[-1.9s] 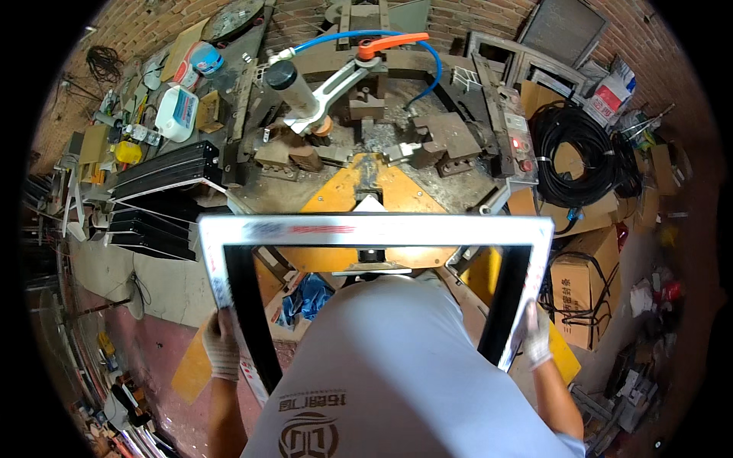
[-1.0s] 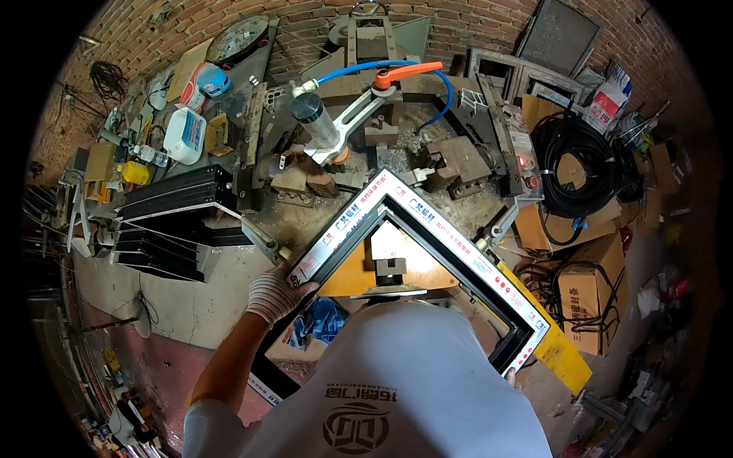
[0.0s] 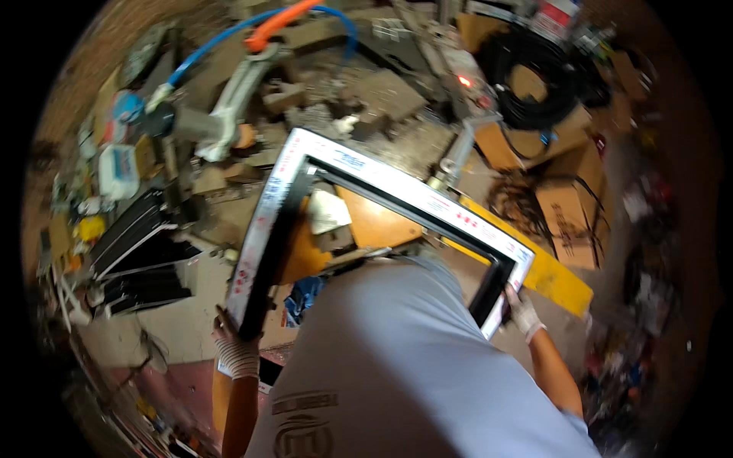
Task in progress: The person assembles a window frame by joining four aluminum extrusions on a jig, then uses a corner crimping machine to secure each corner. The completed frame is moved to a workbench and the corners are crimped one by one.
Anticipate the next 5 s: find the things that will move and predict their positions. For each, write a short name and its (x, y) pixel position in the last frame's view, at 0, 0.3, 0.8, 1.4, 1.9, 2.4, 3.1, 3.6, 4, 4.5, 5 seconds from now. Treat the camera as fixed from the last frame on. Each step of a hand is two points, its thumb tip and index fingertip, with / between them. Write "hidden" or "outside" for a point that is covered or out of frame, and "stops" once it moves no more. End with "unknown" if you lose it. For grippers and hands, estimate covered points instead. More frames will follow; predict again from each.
rectangular aluminum window frame: (366, 183) (307, 152) (313, 152) (313, 154) (313, 155) (309, 154) (322, 159) (315, 165) (314, 163) (316, 152) (308, 158)
swivel clamp arm with pneumatic cylinder: (213, 126) (213, 126) (213, 126) (213, 126) (213, 126) (238, 117) (277, 109) (269, 113) stops
left hand: (259, 336)/(215, 305) (282, 246)/(250, 219) (301, 203)/(272, 206) (301, 204)/(272, 208) (301, 202)/(273, 204) (253, 145)/(230, 108) (290, 132)/(267, 102) (291, 219)/(267, 207) stops
right hand: (508, 286)/(505, 297) (458, 224)/(466, 209) (370, 193)/(389, 168) (369, 190)/(387, 167) (369, 189)/(386, 167) (365, 185)/(378, 159) (368, 185)/(374, 150) (386, 200)/(381, 171) stops

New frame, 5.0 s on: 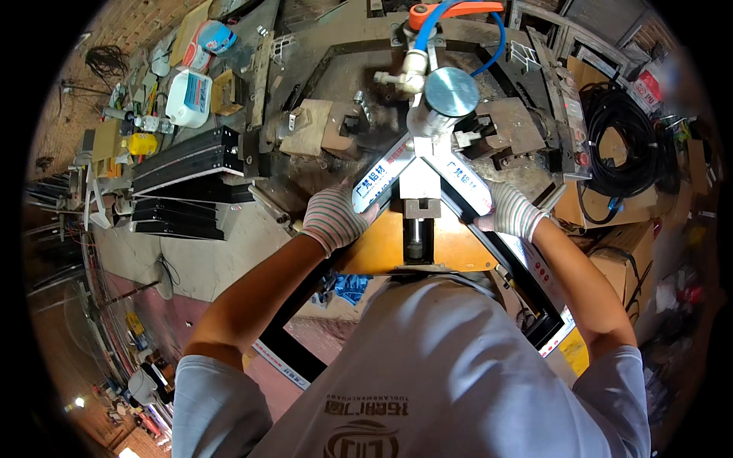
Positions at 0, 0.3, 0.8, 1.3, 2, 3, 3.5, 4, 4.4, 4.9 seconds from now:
rectangular aluminum window frame: (410, 156) (413, 148) (416, 146) (415, 148) (406, 155) (407, 154) (453, 158) (392, 163) (375, 185) (374, 198)
swivel clamp arm with pneumatic cylinder: (438, 110) (438, 110) (438, 110) (438, 110) (438, 110) (438, 110) (435, 92) (315, 56) stops
left hand: (374, 207)/(351, 188) (371, 208)/(353, 184) (374, 201)/(349, 187) (379, 203)/(355, 185) (383, 203)/(359, 181) (383, 203)/(359, 182) (445, 131)/(385, 95) (246, 107)/(230, 117) (263, 352)/(253, 349) (300, 369)/(314, 369)
right hand: (475, 224)/(475, 192) (471, 221)/(465, 180) (470, 215)/(470, 183) (477, 219)/(472, 168) (484, 215)/(473, 178) (482, 213)/(473, 182) (475, 204)/(492, 169) (471, 205)/(482, 178) (474, 201)/(491, 179) (508, 208)/(518, 199)

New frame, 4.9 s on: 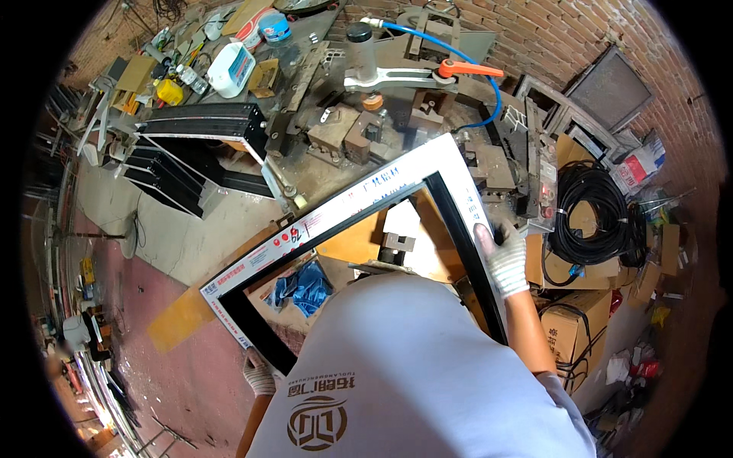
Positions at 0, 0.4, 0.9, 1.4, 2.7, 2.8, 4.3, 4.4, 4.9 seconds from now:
rectangular aluminum window frame: (366, 200) (387, 238) (410, 181) (410, 180) (416, 167) (415, 168) (413, 170) stops
swivel clamp arm with pneumatic cylinder: (371, 71) (371, 71) (371, 71) (371, 71) (371, 71) (371, 71) (371, 71) (371, 71) (422, 118)
left hand: (247, 349)/(260, 355) (240, 282)/(240, 289) (338, 228)/(331, 197) (341, 219)/(329, 188) (409, 186)/(381, 165) (409, 186)/(381, 166) (381, 159)/(361, 129) (365, 105)/(338, 76) (419, 148)/(408, 119)
right hand: (476, 227)/(486, 224) (530, 333)/(518, 337) (488, 380)/(472, 381) (489, 376)/(475, 377) (422, 188)/(447, 187) (421, 187)/(446, 187) (440, 226)/(468, 204) (442, 227)/(468, 209) (443, 226)/(465, 215)

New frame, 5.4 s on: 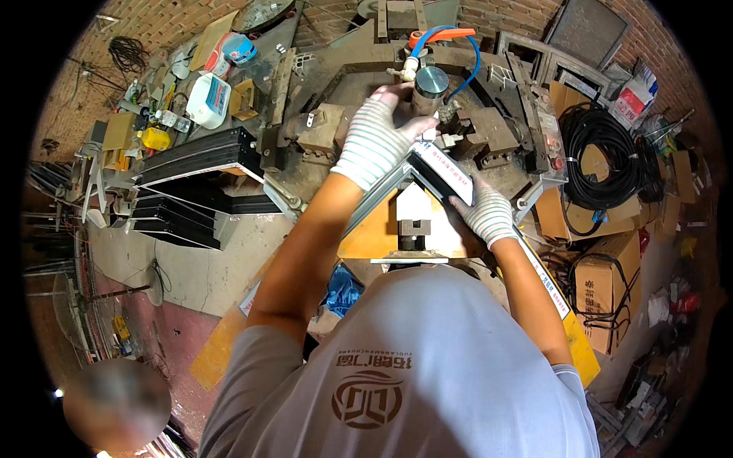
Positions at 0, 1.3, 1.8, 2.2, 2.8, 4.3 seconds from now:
rectangular aluminum window frame: (418, 165) (405, 167) (407, 165) (411, 154) (408, 151) (419, 148)
left hand: (429, 127)/(403, 94) (374, 199)/(357, 181) (376, 195)/(360, 180) (376, 191)/(363, 173) (374, 195)/(357, 177) (378, 188)/(360, 167)
right hand: (453, 201)/(474, 184) (457, 215)/(456, 195) (457, 214)/(457, 194) (457, 209)/(460, 189) (455, 211)/(452, 184) (452, 206)/(444, 169)

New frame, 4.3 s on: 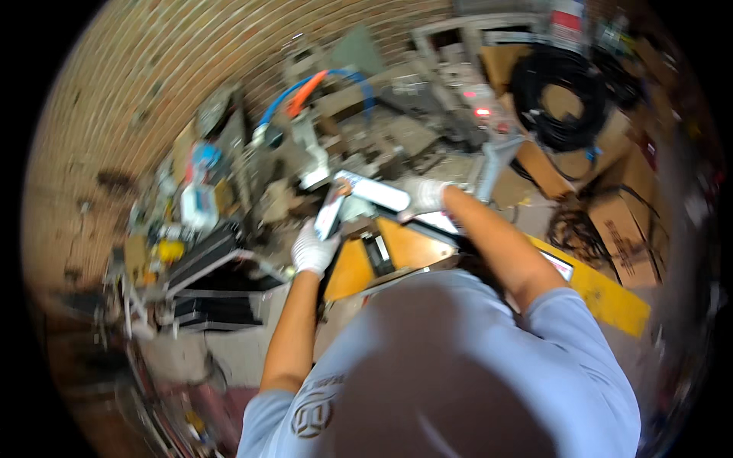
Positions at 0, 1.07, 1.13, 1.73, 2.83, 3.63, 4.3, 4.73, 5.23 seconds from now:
rectangular aluminum window frame: (355, 185) (350, 189) (350, 189) (357, 188) (344, 218) (384, 252) (362, 200) (364, 197) (404, 210)
left hand: (339, 234)/(319, 223) (336, 241)/(315, 226) (336, 241)/(315, 226) (329, 194)/(300, 189) (355, 407)/(355, 408) (302, 361)/(300, 364) (328, 280)/(314, 273) (327, 306)/(299, 288) (310, 355)/(272, 324)
right hand: (402, 221)/(384, 193) (402, 221)/(405, 200) (401, 221)/(405, 201) (407, 218)/(408, 194) (399, 218)/(400, 184) (557, 272)/(554, 281) (549, 317)/(542, 324) (550, 297)/(548, 301) (552, 285)/(554, 288)

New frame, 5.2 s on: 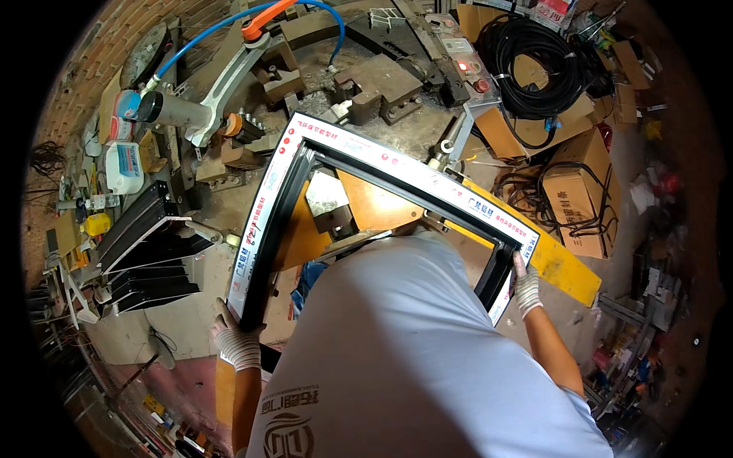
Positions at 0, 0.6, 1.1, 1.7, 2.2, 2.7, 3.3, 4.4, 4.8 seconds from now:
rectangular aluminum window frame: (366, 160) (307, 136) (311, 134) (308, 134) (309, 140) (320, 138) (312, 147) (308, 136) (307, 135)
swivel clamp arm with pneumatic cylinder: (202, 114) (202, 114) (202, 114) (202, 114) (205, 116) (260, 93) (252, 98) stops
left hand: (261, 330)/(215, 299) (298, 180)/(268, 171) (311, 154)/(280, 160) (307, 157)/(277, 162) (211, 117)/(195, 102) (287, 105)/(262, 89) (292, 206)/(264, 211) stops
right hand: (517, 254)/(515, 255) (359, 165)/(369, 134) (333, 155)/(348, 128) (339, 155)/(353, 128) (367, 167)/(382, 131) (370, 167)/(383, 129) (379, 177)/(394, 143) (373, 174)/(390, 153) (373, 174)/(388, 148)

